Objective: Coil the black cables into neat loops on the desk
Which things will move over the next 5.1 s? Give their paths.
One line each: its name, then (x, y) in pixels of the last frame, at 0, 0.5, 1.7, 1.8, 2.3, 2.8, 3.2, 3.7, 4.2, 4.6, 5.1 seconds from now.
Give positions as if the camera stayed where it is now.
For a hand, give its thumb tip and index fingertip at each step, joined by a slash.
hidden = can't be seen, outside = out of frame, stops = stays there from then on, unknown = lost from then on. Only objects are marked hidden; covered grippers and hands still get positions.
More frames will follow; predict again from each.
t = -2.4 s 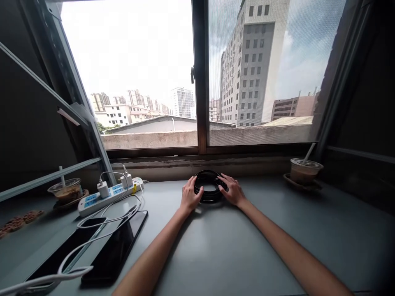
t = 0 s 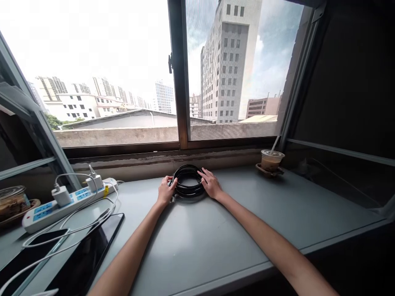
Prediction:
left hand: (177, 179)/(174, 180) (162, 183)/(163, 186) (171, 190)/(168, 187) (171, 190)/(168, 187) (170, 188)/(167, 188) (167, 185)/(166, 188) (167, 185)/(166, 187) (170, 189)/(166, 188) (171, 189)/(167, 188) (170, 187)/(167, 187) (165, 185)/(165, 184)
right hand: (202, 178)/(198, 170) (209, 178)/(210, 174) (210, 183)/(212, 179) stops

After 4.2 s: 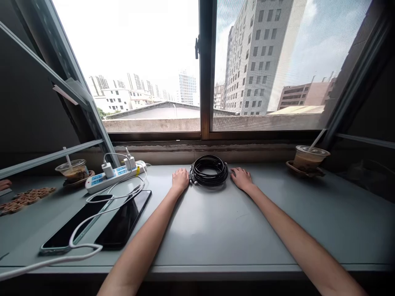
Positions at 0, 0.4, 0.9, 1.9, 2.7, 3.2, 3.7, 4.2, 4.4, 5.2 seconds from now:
bundle of coiled black cables: (209, 171) (209, 171) (209, 171) (193, 172) (163, 174) (162, 173) (158, 173) (160, 172) stops
left hand: (190, 175)/(187, 174) (190, 174)/(187, 173) (185, 170)/(186, 170) (208, 185)/(199, 183) (183, 174)/(176, 170) (181, 171)/(176, 171) (170, 159)/(168, 160) (180, 160)/(179, 159) (182, 169)/(181, 172) (175, 169)/(174, 166)

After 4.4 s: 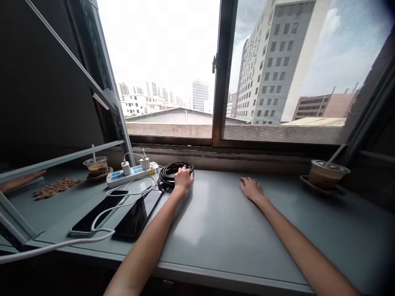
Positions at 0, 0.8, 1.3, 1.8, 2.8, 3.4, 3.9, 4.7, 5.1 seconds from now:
black HDMI cable: hidden hidden (166, 160) (167, 160) (216, 191) (212, 188) (205, 148) (224, 134) (226, 136)
left hand: (193, 172)/(191, 175) (186, 171)/(185, 169) (177, 156)/(174, 156) (190, 154)/(193, 153) (235, 204)/(227, 206) (228, 195)/(226, 200) (214, 125)/(223, 129) (181, 116)/(183, 127) (164, 106)/(174, 128)
right hand: (239, 184)/(241, 179) (240, 183)/(241, 179) (240, 183)/(242, 180) (239, 184)/(241, 180) (239, 183)/(240, 179) (239, 182)/(240, 182) (215, 138)/(211, 155) (276, 100)/(267, 99) (298, 105)/(292, 99)

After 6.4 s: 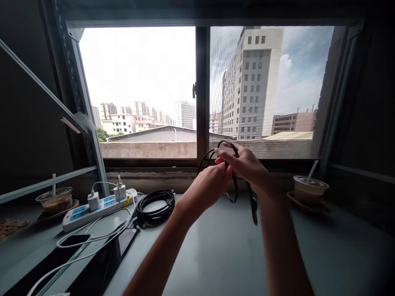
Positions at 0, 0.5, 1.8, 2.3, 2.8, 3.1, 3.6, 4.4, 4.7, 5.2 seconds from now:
black HDMI cable: (226, 171) (228, 172) (222, 146) (211, 144) (210, 163) (208, 167) (213, 173) (221, 156) (220, 166) (219, 174)
left hand: (233, 167)/(229, 188) (212, 156)/(205, 140) (231, 169)/(241, 193) (187, 143)/(190, 153) (197, 147)/(195, 158) (181, 136)/(184, 158) (198, 150)/(201, 164) (190, 143)/(196, 149) (191, 140)/(192, 160) (209, 163)/(202, 172)
right hand: (215, 153)/(220, 145) (230, 141)/(227, 135) (226, 141)/(245, 167) (221, 138)/(228, 132) (218, 143)/(220, 128) (222, 141)/(217, 133) (217, 142)/(217, 146) (244, 131)/(238, 139) (227, 139)/(232, 121) (215, 150)/(215, 146)

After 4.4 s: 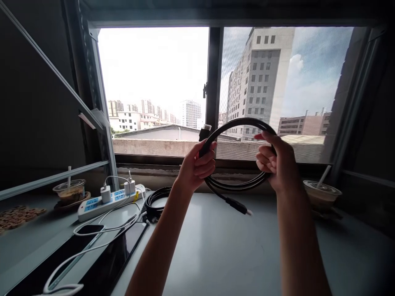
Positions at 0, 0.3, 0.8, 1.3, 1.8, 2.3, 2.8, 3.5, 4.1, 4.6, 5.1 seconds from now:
black HDMI cable: (238, 155) (236, 165) (235, 173) (233, 171) (226, 178) (223, 181) (229, 177) (211, 194) (211, 211) (220, 211) (214, 209)
left hand: (206, 141)/(214, 147) (206, 139)/(208, 158) (225, 162)/(218, 170) (216, 138)/(224, 142) (223, 148)/(213, 163) (211, 144)/(206, 160) (218, 147)/(220, 147) (199, 193)/(201, 192) (206, 198)/(201, 198) (236, 213)/(228, 208) (232, 225)/(228, 218)
right hand: (262, 131)/(254, 139) (245, 139)/(249, 122) (232, 150)/(233, 146) (234, 144)/(234, 142) (229, 146)/(222, 146) (214, 156)/(215, 147) (229, 145)/(232, 141) (220, 178)/(220, 178) (222, 196)/(221, 197) (226, 193)/(226, 196) (226, 195)/(226, 199)

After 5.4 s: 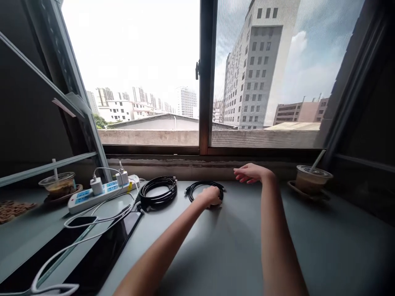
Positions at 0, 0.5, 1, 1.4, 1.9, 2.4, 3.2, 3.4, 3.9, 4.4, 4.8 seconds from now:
black HDMI cable: hidden hidden hidden (163, 151) (183, 151) (213, 140) (224, 143) (232, 149) (221, 168) (207, 169) (206, 147)
left hand: (223, 203)/(220, 199) (183, 182)/(177, 182) unknown
right hand: (233, 170)/(234, 176) (269, 126)/(272, 128) (279, 117)/(279, 119) (208, 147)/(211, 167) (202, 131)/(195, 135) (281, 115)/(281, 117) (307, 113)/(320, 103) (328, 120)/(347, 111) (239, 132)/(230, 128) (206, 147)/(205, 159) (232, 120)/(219, 126)

